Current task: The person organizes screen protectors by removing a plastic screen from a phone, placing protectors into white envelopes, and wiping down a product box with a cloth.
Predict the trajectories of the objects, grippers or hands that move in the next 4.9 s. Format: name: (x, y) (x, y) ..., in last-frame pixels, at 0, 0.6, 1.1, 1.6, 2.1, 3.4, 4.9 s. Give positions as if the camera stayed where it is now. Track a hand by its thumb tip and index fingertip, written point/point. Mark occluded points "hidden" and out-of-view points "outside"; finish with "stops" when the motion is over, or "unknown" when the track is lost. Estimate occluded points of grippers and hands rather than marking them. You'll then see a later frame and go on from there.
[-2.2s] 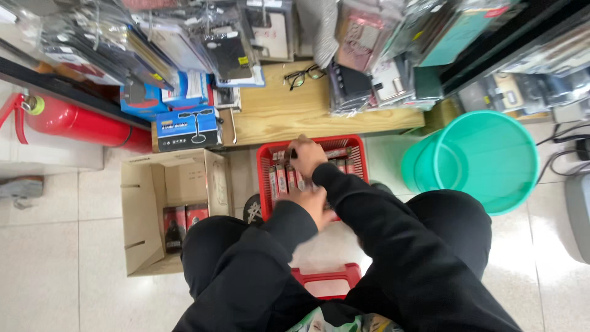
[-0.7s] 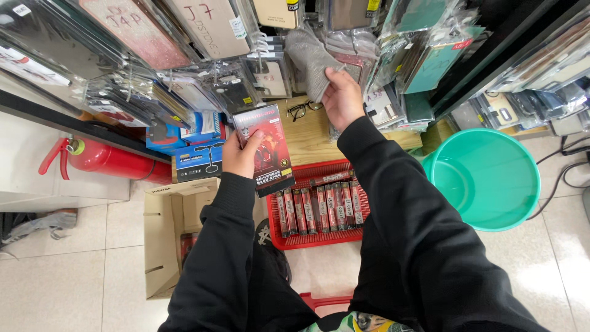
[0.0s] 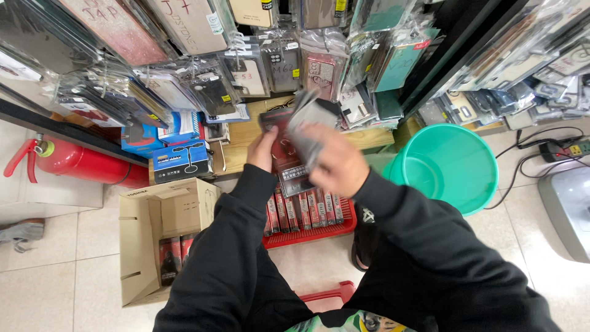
red and black screen protector box: (287, 152) (287, 175) (264, 141) (268, 170) (276, 159) (263, 150) (238, 144)
gray cleaning cloth: (312, 127) (290, 141) (262, 156) (268, 146) (322, 116) (264, 165) (258, 183)
left hand: (284, 124)/(284, 129) (291, 156)/(291, 114) (264, 159)/(258, 117) (256, 141)/(262, 108) (250, 136)/(277, 128) (235, 130)/(270, 126) (273, 151)/(282, 128)
right hand: (304, 163)/(304, 164) (284, 184)/(271, 135) (267, 204)/(243, 165) (275, 185)/(257, 145) (342, 89)/(319, 85) (265, 217)/(244, 181) (255, 242)/(235, 208)

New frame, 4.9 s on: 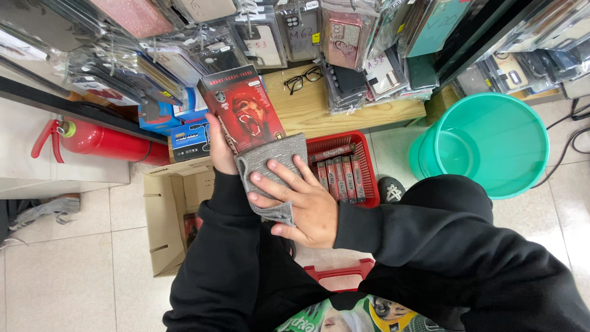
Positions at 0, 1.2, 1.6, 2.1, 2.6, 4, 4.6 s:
red and black screen protector box: (252, 127) (248, 128) (238, 123) (316, 165) (314, 172) (297, 170) (220, 126)
gray cleaning cloth: (273, 175) (270, 177) (309, 148) (338, 116) (339, 129) (299, 125) (275, 167)
left hand: (290, 135)/(300, 108) (214, 110)/(241, 95) (205, 103)/(224, 86) (317, 181)/(316, 127) (312, 177)/(323, 134) (269, 129)/(290, 105) (179, 114)/(201, 91)
right hand: (271, 233)/(250, 197) (274, 229)/(250, 195) (339, 125)/(335, 137) (363, 140)/(324, 115) (360, 139)/(323, 121) (294, 180)/(283, 121) (290, 193)/(266, 163)

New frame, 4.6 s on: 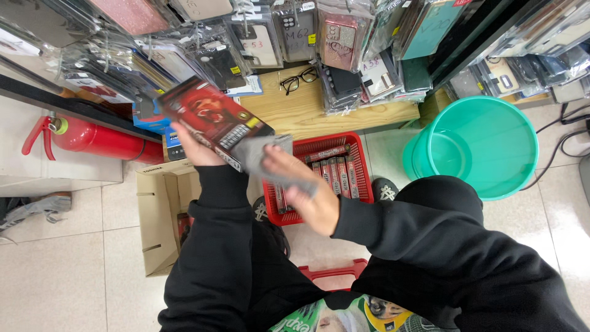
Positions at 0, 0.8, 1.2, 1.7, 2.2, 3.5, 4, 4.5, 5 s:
red and black screen protector box: (217, 123) (260, 143) (254, 136) (271, 149) (263, 127) (311, 152) (226, 118) (227, 120) (320, 159)
gray cleaning cloth: (272, 163) (313, 163) (310, 175) (318, 156) (324, 116) (349, 100) (294, 166) (303, 155) (338, 89)
left hand: (175, 110)/(197, 87) (282, 159)/(236, 133) (288, 154)/(238, 130) (308, 170)/(257, 131) (234, 126)/(250, 105) (289, 138)/(272, 103) (190, 115)/(174, 95) (197, 121)/(210, 102) (311, 158)/(310, 124)
right hand: (287, 189)/(263, 160) (320, 122)/(286, 124) (305, 143)/(284, 145) (317, 123)/(296, 128) (332, 119)/(331, 100) (346, 121)/(341, 75) (295, 187)/(279, 145) (303, 167)/(282, 137) (350, 99)/(347, 92)

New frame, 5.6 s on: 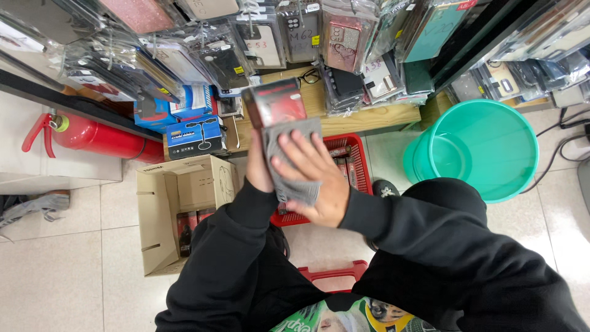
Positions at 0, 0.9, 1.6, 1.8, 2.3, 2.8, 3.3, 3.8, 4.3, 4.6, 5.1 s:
red and black screen protector box: (281, 131) (304, 167) (246, 123) (284, 140) (255, 124) (229, 118) (302, 158) (259, 130) (225, 117) (215, 112) (269, 126)
gray cleaning cloth: (293, 161) (305, 131) (314, 164) (336, 119) (295, 162) (292, 177) (327, 116) (303, 164) (300, 178) (308, 164) (286, 171)
left hand: (253, 124)/(290, 114) (290, 128)/(276, 106) (224, 103)/(206, 92) (277, 117)/(240, 95) (247, 107)/(204, 87) (216, 104)/(183, 95) (307, 138)/(262, 105) (260, 115)/(213, 91) (211, 109)/(186, 100) (184, 127)/(211, 88) (241, 124)/(260, 98)
right hand: (286, 210)/(273, 160) (306, 176)/(286, 125) (338, 154)/(326, 143) (347, 111)/(333, 92) (292, 192)/(281, 146) (293, 206)/(274, 167) (328, 140)/(315, 96) (298, 193)/(288, 147) (302, 201)/(282, 168) (317, 158)/(293, 142) (280, 224)/(258, 183)

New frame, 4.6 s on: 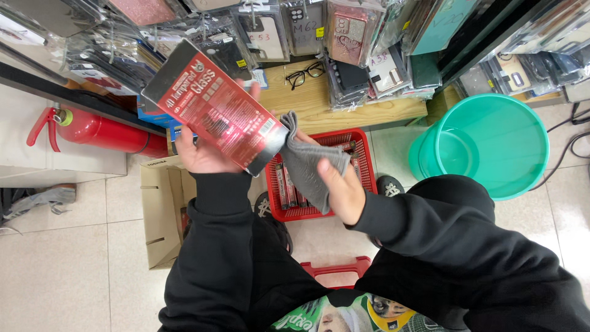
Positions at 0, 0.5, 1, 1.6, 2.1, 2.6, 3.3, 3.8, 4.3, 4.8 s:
red and black screen protector box: (216, 107) (271, 122) (320, 164) (264, 127) (319, 163) (257, 126) (320, 163) (267, 127) (236, 113) (306, 128)
gray cleaning cloth: (311, 161) (287, 168) (324, 116) (281, 175) (321, 118) (278, 178) (323, 115) (286, 169) (289, 165) (340, 125)
left hand: (184, 123)/(212, 83) (242, 120)/(262, 93) (314, 145)/(319, 115) (215, 109)/(269, 97) (299, 138)/(321, 136) (220, 106)/(240, 99) (303, 136)/(325, 141) (239, 111)/(252, 102) (201, 102)/(223, 95) (322, 146)/(286, 102)
right hand: (319, 155)/(296, 138) (282, 221)/(259, 181) (321, 139)/(315, 86) (279, 230)/(255, 188) (314, 142)/(308, 91) (280, 228)/(254, 191) (312, 142)/(306, 94) (283, 211)/(261, 171) (301, 184)/(270, 167) (356, 94)/(340, 84)

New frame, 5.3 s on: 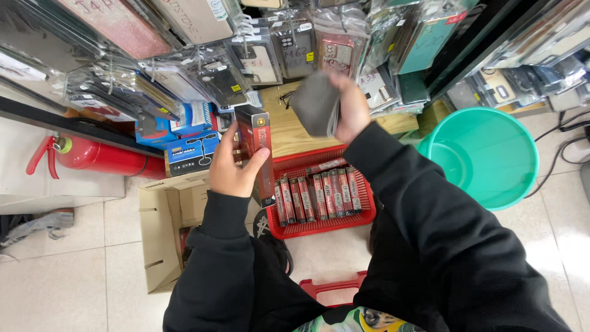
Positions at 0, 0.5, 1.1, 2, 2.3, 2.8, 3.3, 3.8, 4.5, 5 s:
red and black screen protector box: (256, 152) (255, 152) (283, 146) (306, 157) (291, 165) (281, 180) (277, 181) (310, 173) (296, 174) (289, 170)
gray cleaning cloth: (316, 103) (300, 42) (297, 60) stops
left hand: (269, 151)/(236, 124) (261, 151)/(237, 127) (289, 165)/(269, 116) (319, 173)/(295, 125) (308, 189)/(318, 136) (306, 189)/(310, 149) (301, 199)/(309, 148) (324, 196)/(308, 148) (316, 181)/(282, 160) (307, 189)/(300, 184)
right hand: (326, 73)/(317, 76) (310, 30)/(306, 29) (313, 102)/(314, 74) (324, 162)/(322, 147) (333, 171)/(330, 135) (329, 183)/(313, 145) (330, 179)/(310, 148) (341, 162)/(319, 134) (322, 213)/(317, 193) (315, 193)/(310, 184)

